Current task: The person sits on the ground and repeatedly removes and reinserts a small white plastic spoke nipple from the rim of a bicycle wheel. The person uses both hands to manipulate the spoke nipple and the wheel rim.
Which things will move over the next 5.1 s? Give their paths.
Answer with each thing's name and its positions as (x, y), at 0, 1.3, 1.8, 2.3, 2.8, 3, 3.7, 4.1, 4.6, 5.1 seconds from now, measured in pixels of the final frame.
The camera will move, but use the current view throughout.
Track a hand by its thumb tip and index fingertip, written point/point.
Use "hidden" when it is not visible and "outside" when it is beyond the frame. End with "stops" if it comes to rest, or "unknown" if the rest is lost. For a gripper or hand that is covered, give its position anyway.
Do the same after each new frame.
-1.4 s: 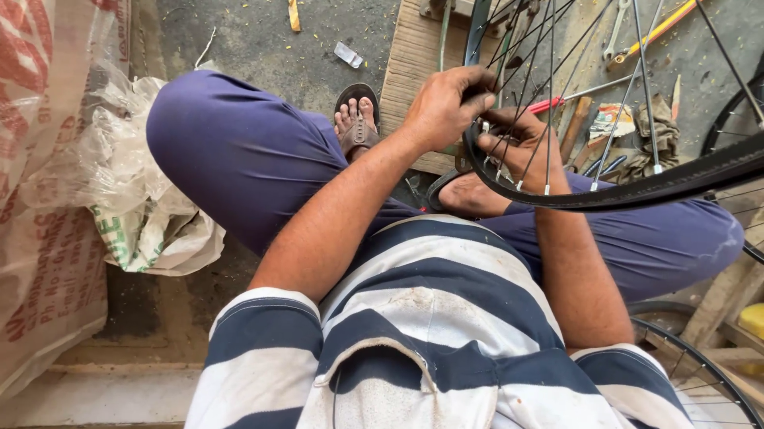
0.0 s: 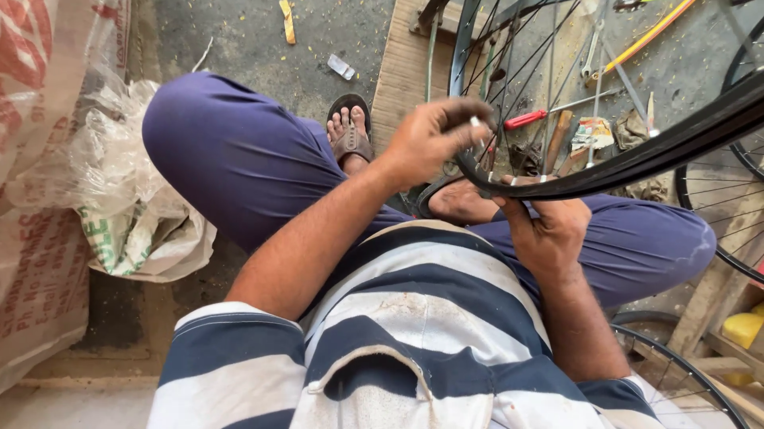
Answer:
black spoked bicycle wheel: (585, 72) (623, 33) (636, 15) (639, 17) (628, 27) (620, 40) (578, 83) (579, 83) (624, 40) (574, 63)
small round silver spoke wrench: (474, 124) (490, 149) (509, 157) (504, 163) (511, 167) (502, 159) (475, 140) (479, 143) (495, 165) (458, 135)
left hand: (483, 129)/(488, 110) (511, 165)/(494, 136) (509, 167)/(507, 154) (504, 167)/(514, 149) (502, 170)/(529, 154) (505, 172)/(528, 158) (481, 154)/(479, 129) (498, 151)/(475, 133) (484, 168)/(507, 154) (498, 124)/(495, 101)
right hand: (497, 190)/(506, 177) (504, 192)/(507, 186) (515, 193)/(521, 187) (522, 195)/(525, 189) (531, 195)/(538, 189) (526, 191)/(535, 183) (516, 196)/(526, 186) (477, 177)/(484, 170) (509, 200)/(509, 190) (457, 147)/(462, 122)

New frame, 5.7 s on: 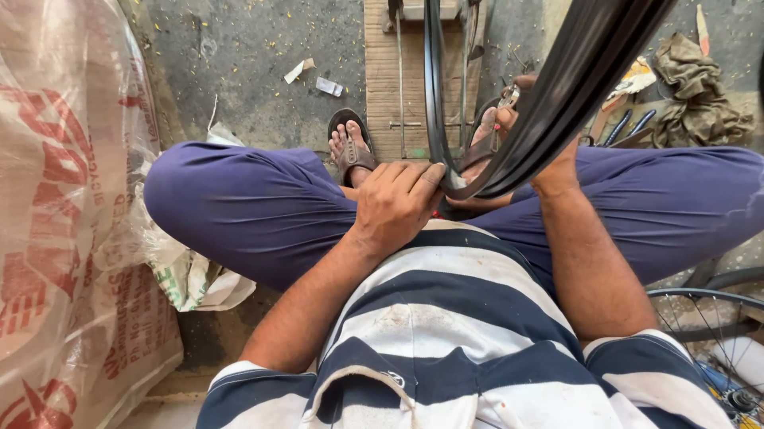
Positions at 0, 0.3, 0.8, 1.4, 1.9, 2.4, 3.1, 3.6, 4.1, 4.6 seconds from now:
black spoked bicycle wheel: (525, 60) (523, 60) (524, 65) (525, 67) (541, 55) (551, 55) (563, 49) (553, 60) (552, 57) (557, 50)
small round silver spoke wrench: (509, 97) (506, 98) (488, 119) (482, 135) (479, 121) (460, 126) (454, 131) (495, 112) (463, 133) (449, 122)
left hand: (439, 188)/(439, 163) (439, 188)/(439, 163) (440, 188)/(440, 163) (438, 188)/(440, 164) (437, 101)/(418, 64) (465, 105)/(438, 51) (453, 80)/(444, 58) (455, 98)/(452, 90) (462, 124)/(462, 106) (471, 125)/(446, 106)
right hand: (497, 114)/(517, 84) (495, 113)/(520, 82) (471, 119)/(468, 121) (483, 110)/(476, 118) (481, 120)/(481, 106) (461, 127)/(463, 113) (450, 136)/(458, 124) (488, 123)/(494, 102) (461, 137)/(462, 115) (449, 159)/(463, 152)

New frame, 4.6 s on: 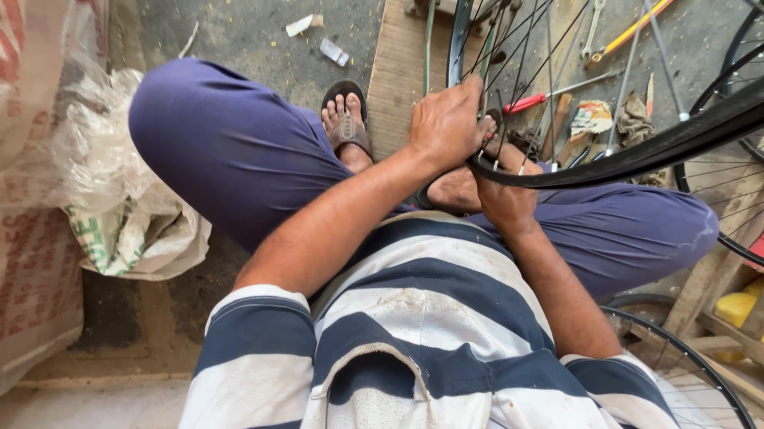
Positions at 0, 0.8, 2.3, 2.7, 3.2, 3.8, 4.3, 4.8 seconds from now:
black spoked bicycle wheel: (597, 72) (597, 63) (635, 15) (634, 10) (637, 27) (595, 72) (595, 70) (622, 24)
small round silver spoke wrench: (476, 117) (465, 90) (497, 151) (482, 127) (502, 144) (472, 121) (475, 139) (483, 140)
left hand: (494, 125)/(474, 100) (483, 112)/(486, 88) (509, 151)/(520, 126) (497, 135)/(483, 111) (508, 157)/(518, 141) (475, 133)/(474, 108) (482, 143)/(493, 126) (503, 147)/(490, 117)
right hand: (468, 153)/(484, 148) (501, 179)/(511, 166) (522, 184)/(531, 175) (496, 176)/(501, 163) (534, 183)/(545, 173) (529, 182)/(543, 176) (512, 181)/(518, 171) (517, 182)/(521, 171)

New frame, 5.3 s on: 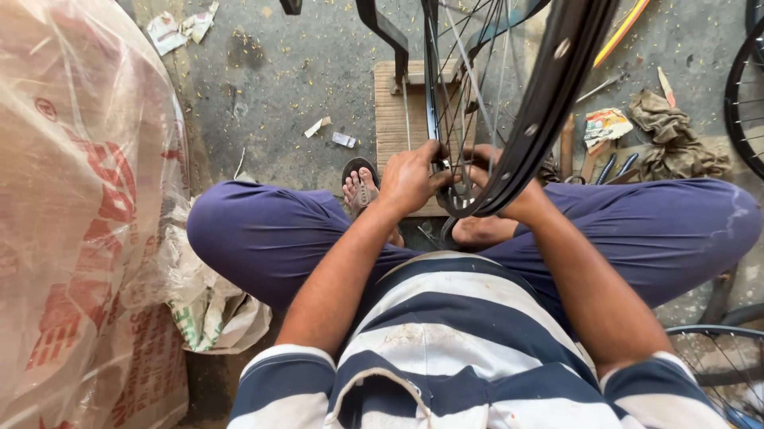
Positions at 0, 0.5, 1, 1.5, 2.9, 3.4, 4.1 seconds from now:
black spoked bicycle wheel: (507, 60) (511, 98) (516, 115) (523, 111) (524, 104) (532, 99) (531, 100)
small round silver spoke wrench: (460, 174) (482, 128) (496, 130) (490, 135) (455, 172) (455, 173) (462, 164)
left hand: (454, 178)/(441, 153) (497, 221)/(482, 182) (445, 215)/(443, 196) (456, 222)/(451, 199) (461, 185)/(466, 166) (456, 146)/(448, 131) (454, 140)/(451, 123)
right hand: (465, 173)/(463, 155) (472, 139)/(479, 117) (493, 135)/(505, 114) (486, 143)/(495, 122) (461, 207)/(466, 192) (467, 176)/(461, 157) (464, 164)/(461, 149)

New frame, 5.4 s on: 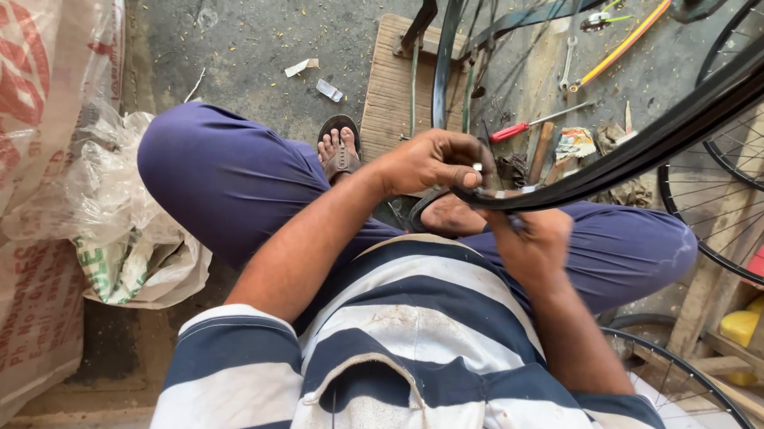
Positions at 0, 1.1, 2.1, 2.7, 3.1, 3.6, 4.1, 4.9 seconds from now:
black spoked bicycle wheel: (579, 66) (562, 98) (561, 104) (557, 108) (564, 87) outside outside outside
small round silver spoke wrench: (476, 170) (465, 158) (482, 140) (459, 156) (461, 154) (465, 166) (476, 172) hidden
left hand: (481, 181)/(495, 168) (483, 166)/(461, 152) (462, 121)/(463, 111) (466, 132)/(469, 124) (474, 151)/(457, 126) (475, 175)/(473, 162) (467, 171)/(488, 155) (536, 165)/(531, 129)
right hand: (483, 202)/(488, 193) (477, 189)/(482, 177) (485, 148)/(486, 129) (467, 160)/(462, 140) (459, 184)/(469, 174) (471, 201)/(478, 189) (482, 206)/(488, 186) (480, 130)/(477, 113)

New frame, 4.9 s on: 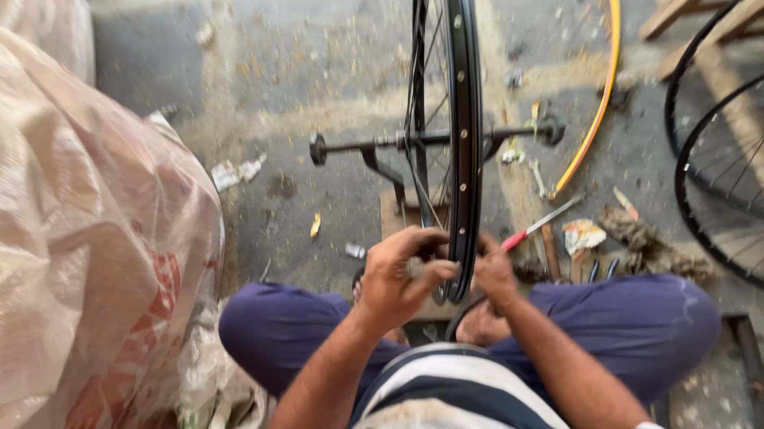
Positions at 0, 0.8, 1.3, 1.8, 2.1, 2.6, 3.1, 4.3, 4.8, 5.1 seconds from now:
black spoked bicycle wheel: (444, 137) (487, 225) (496, 225) (495, 225) (494, 223) (490, 222) (495, 217) (506, 217) stops
small round silver spoke wrench: hidden (485, 257) (471, 278) (471, 281) (474, 276) (475, 269) (446, 265) (446, 265) (447, 270) (458, 265)
left hand: (448, 262)/(439, 241) (437, 312)/(435, 289) (438, 312)/(436, 288) (438, 312)/(437, 290) (439, 309)/(437, 289) (447, 316)/(442, 295) (435, 242)/(431, 232) (457, 264)/(437, 248) (449, 242)/(440, 224) (443, 247)/(444, 235)
right hand: (461, 249)/(457, 238) (484, 263)/(490, 248) (469, 272)/(467, 273) (466, 264)/(469, 276) (471, 256)/(469, 270) (478, 266)/(477, 259) (449, 266)/(446, 253) (457, 282)/(456, 279) (454, 260)/(451, 257) (461, 262)/(459, 252)

